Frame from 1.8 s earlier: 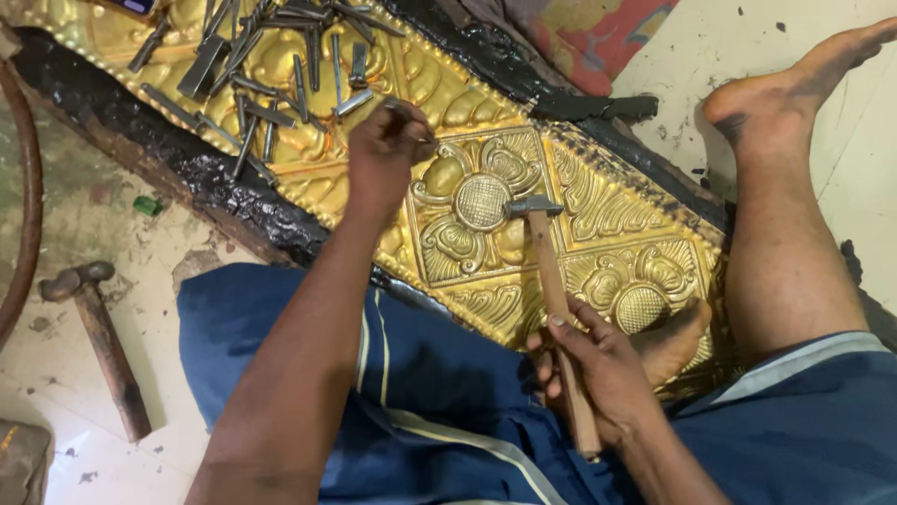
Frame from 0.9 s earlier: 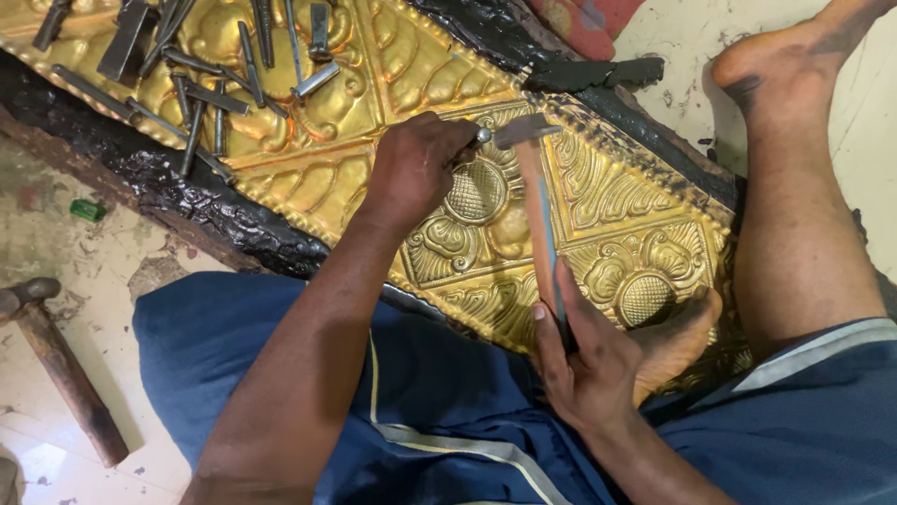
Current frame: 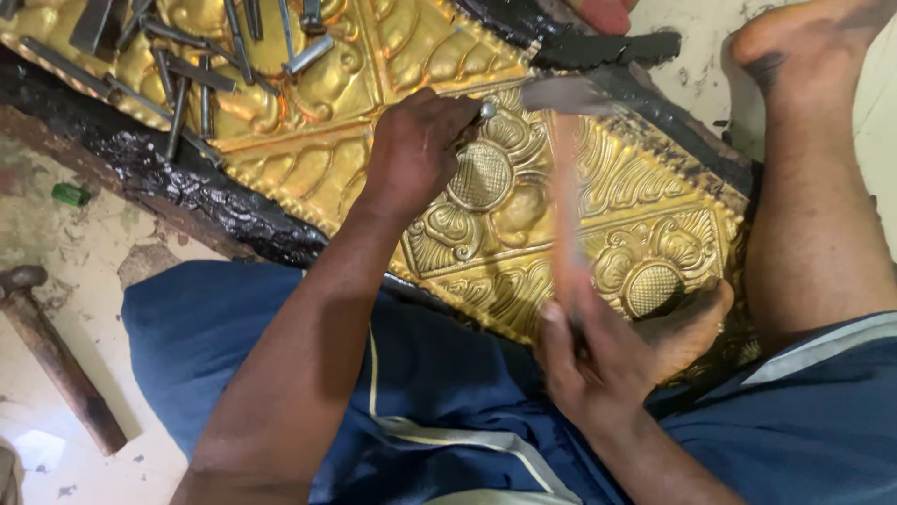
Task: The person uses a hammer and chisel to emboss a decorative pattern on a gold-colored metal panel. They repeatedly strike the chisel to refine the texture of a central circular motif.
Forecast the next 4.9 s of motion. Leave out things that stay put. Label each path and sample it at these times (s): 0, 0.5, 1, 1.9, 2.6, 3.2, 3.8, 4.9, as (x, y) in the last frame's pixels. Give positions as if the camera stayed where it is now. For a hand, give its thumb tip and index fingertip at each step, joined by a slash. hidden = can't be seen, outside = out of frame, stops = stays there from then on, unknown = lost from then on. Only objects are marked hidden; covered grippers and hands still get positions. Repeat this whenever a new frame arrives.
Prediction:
small hammer with light wooden handle and blue stripe: (568, 224) (555, 216) (546, 210) (589, 185) (621, 138) (582, 146) (531, 172) (522, 165)
slim round steel punch: (479, 118) (477, 114) (464, 113) (462, 100) (445, 98) (454, 100) (447, 105) (443, 98)
left hand: (453, 137)/(474, 115) (445, 133)/(469, 109) (439, 130)/(460, 110) (436, 123)/(452, 110) (439, 106)/(448, 107) (449, 110)/(453, 108) (441, 105)/(449, 108) (436, 99)/(451, 90)
right hand: (551, 306)/(577, 271) (551, 302)/(569, 269) (550, 297)/(572, 245) (568, 275)/(599, 228) (621, 233)/(653, 166) (596, 249)/(617, 202) (563, 260)/(574, 206) (555, 254)/(574, 206)

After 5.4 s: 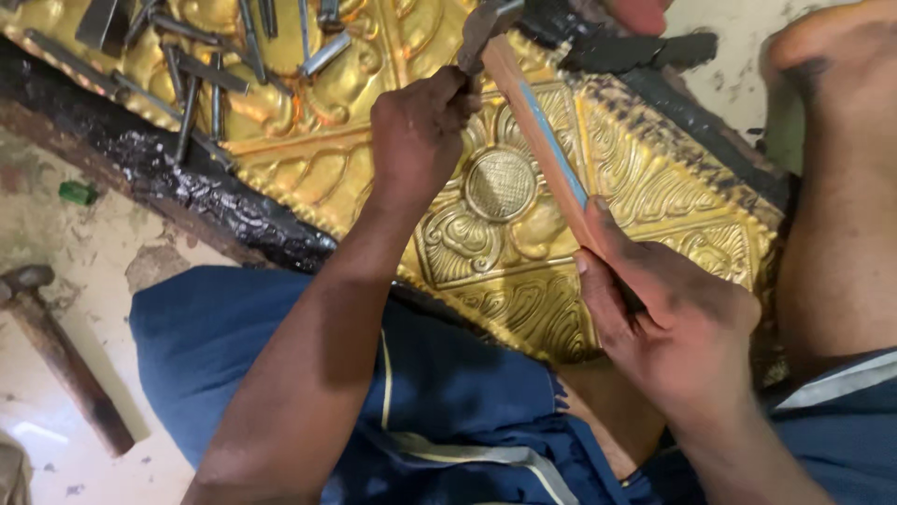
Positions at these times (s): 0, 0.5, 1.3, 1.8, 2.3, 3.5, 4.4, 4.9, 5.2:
small hammer with light wooden handle and blue stripe: (555, 161) (567, 148) (636, 135) (620, 134) (535, 154) (585, 119) (592, 116) (614, 104) (600, 105)
slim round steel punch: (467, 80) (468, 61) (469, 74) (461, 65) (449, 67) (450, 60) (446, 59) (443, 44) (441, 52)
left hand: (455, 82)/(471, 76) (458, 77)/(462, 71) (458, 92)/(458, 92) (442, 90)/(453, 85) (438, 84)/(456, 73) (447, 83)/(448, 81) (433, 89)/(438, 76) (429, 84)/(430, 75) (434, 86)/(431, 81)
right hand: (584, 267)/(602, 210) (590, 252)/(604, 209) (632, 266)/(671, 199) (623, 263)/(664, 196) (555, 243)/(570, 173) (596, 223)/(620, 154) (599, 225)/(605, 145) (567, 213)/(589, 131) (586, 226)/(608, 146)

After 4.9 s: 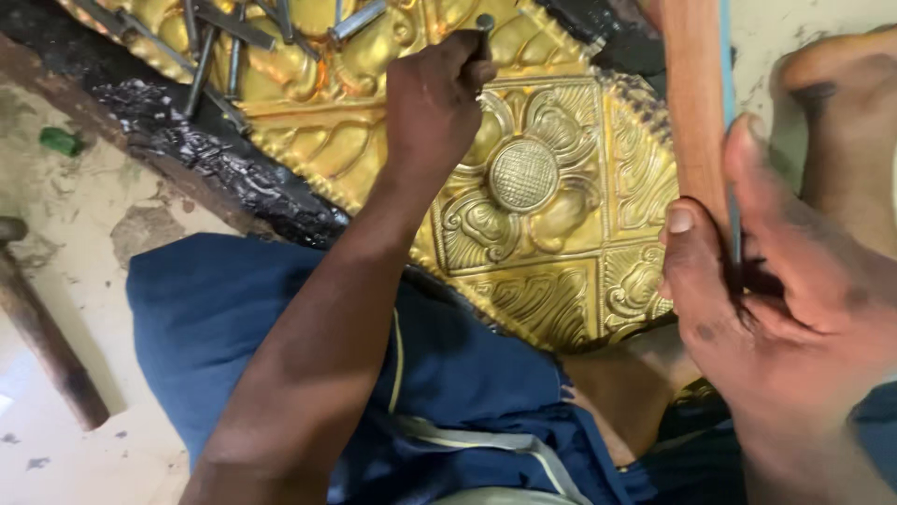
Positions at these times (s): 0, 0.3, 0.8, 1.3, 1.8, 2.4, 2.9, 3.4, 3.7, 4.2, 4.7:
small hammer with light wooden handle and blue stripe: (701, 105) (674, 106) (669, 114) (644, 110) (636, 114) (773, 150) (604, 219) (570, 151) (553, 154) (531, 168) (557, 130)
slim round steel punch: (484, 35) (480, 43) (471, 48) (469, 57) (472, 51) (416, 16) (430, 86) (444, 86) (439, 93) (435, 95) (442, 74)
left hand: (463, 73)/(467, 65) (469, 76)/(467, 71) (457, 80)/(469, 70) (461, 77)/(470, 67) (467, 64)/(473, 67) (445, 36)/(440, 25) (442, 96)/(443, 91) (447, 103)/(452, 100) (443, 100)/(451, 94) (450, 91)/(455, 89) (447, 93)/(453, 85)
right hand: (636, 207)/(671, 129) (645, 222)/(678, 146) (650, 223)/(676, 154) (665, 210)/(684, 134) (662, 243)/(697, 176) (709, 296)/(779, 224) (616, 308)/(641, 252) (624, 260)/(629, 196) (609, 269)/(608, 204) (587, 266)/(571, 184) (601, 249)/(608, 171)

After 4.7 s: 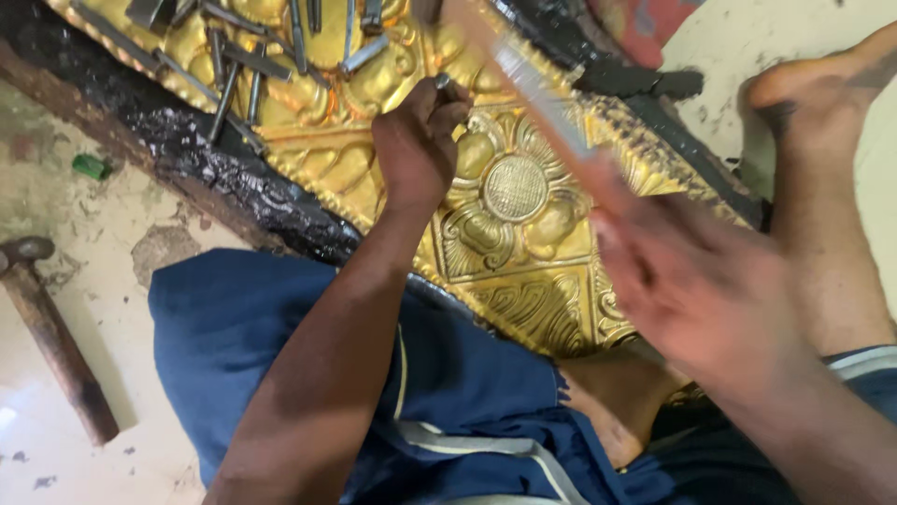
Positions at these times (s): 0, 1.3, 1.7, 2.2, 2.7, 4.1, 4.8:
small hammer with light wooden handle and blue stripe: (549, 119) (612, 275) (610, 302) (626, 307) (650, 282) (770, 284) (770, 284)
ball-peen hammer with dark wooden handle: (56, 339) (56, 339) (56, 339) (56, 339) hidden (49, 383) (693, 201)
slim round steel punch: (444, 91) (414, 46) (375, 38) (393, 61) stops
thick rectangular steel chisel: (147, 11) (147, 11) (147, 11) outside outside outside (371, 249)
left hand: (450, 105)/(456, 98) (418, 48)/(410, 28) (378, 63)/(351, 33) outside outside (59, 396)/(76, 393) (364, 225)/(351, 200)
right hand: (592, 222)/(594, 149) (612, 347)/(626, 303) (589, 337)/(600, 280) (593, 334)/(600, 279) (611, 324)/(628, 278) (604, 311)/(592, 281) (667, 228)/(692, 184)

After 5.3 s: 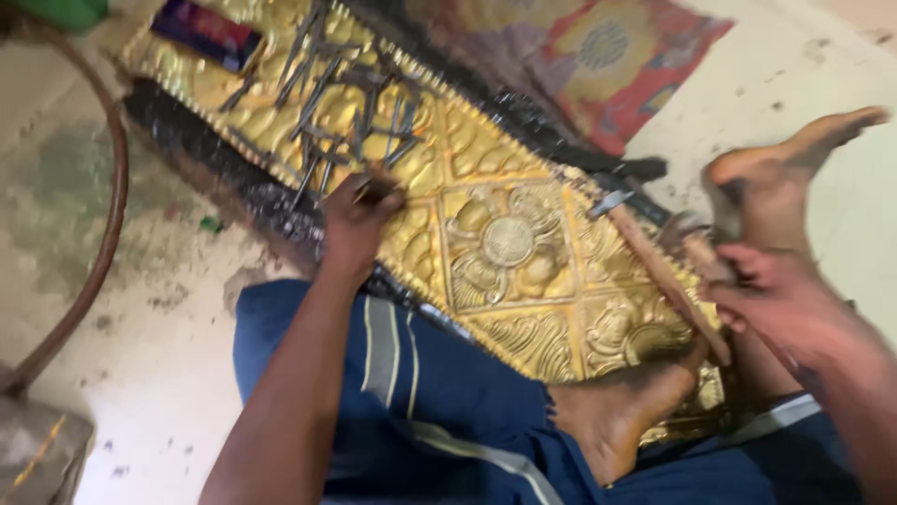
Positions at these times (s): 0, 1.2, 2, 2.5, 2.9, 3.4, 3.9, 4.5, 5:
ball-peen hammer with dark wooden handle: (729, 281) (697, 54) (647, 134) (575, 210) (591, 172) (721, 231) (584, 246) (601, 255) (630, 230)
thick rectangular steel chisel: (373, 191) (463, 184) (480, 184) (490, 176) (492, 181) (508, 184) (509, 198) (509, 205) (505, 204)
left hand: (397, 202)/(390, 189) (466, 196)/(471, 181) (478, 201)/(482, 179) (489, 198)/(490, 168) (486, 197)/(491, 181) (493, 198)/(498, 187) (485, 202)/(501, 197) (478, 205)/(497, 199) (475, 209)/(504, 197)
right hand: (698, 289)/(698, 263) (590, 149)/(596, 118) (599, 219)/(604, 199) (582, 253)/(594, 233) (587, 232)/(593, 209) (639, 256)/(653, 239) (608, 274)/(614, 255) (602, 266)/(607, 248) (615, 256)/(616, 252)

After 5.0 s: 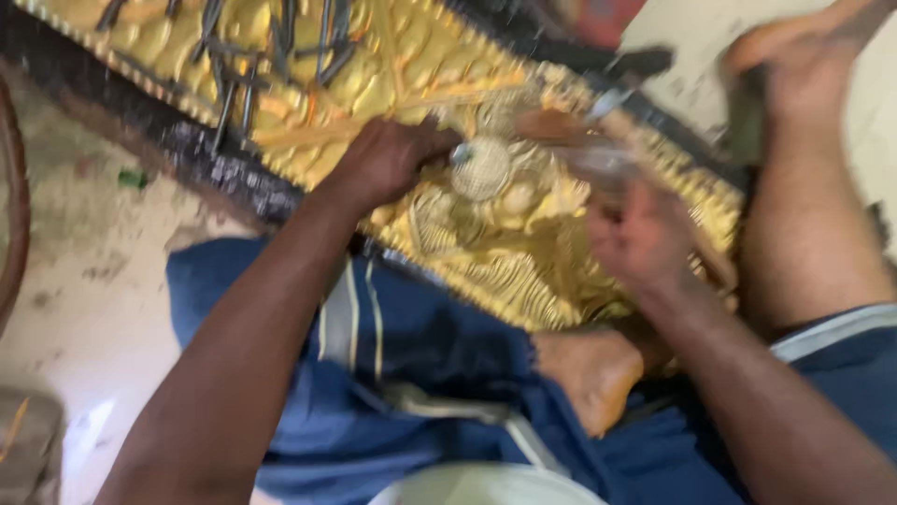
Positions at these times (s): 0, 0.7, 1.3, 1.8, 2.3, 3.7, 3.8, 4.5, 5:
ball-peen hammer with dark wooden handle: (603, 168) (659, 213) (555, 177) outside (453, 141) (557, 247) (518, 194) (661, 91) (674, 204)
thick rectangular steel chisel: (454, 154) (451, 167) (405, 119) (405, 130) (416, 129) (440, 167) (431, 167) (418, 134) (432, 151)
left hand: (425, 159)/(457, 141) (413, 170)/(455, 158) (416, 142)/(411, 120) (420, 145)/(423, 127) (417, 146)/(428, 120) (422, 174)/(445, 142) (418, 174)/(444, 141) (421, 147)/(416, 125) (428, 164)/(434, 145)
right hand: (587, 199)/(588, 194) (590, 241)/(591, 217) (528, 215)/(537, 196) (505, 82)/(527, 20) (485, 177)/(492, 133) (530, 229)/(537, 212) (536, 242)/(545, 222) (600, 194)/(623, 165) (572, 209)/(574, 200)

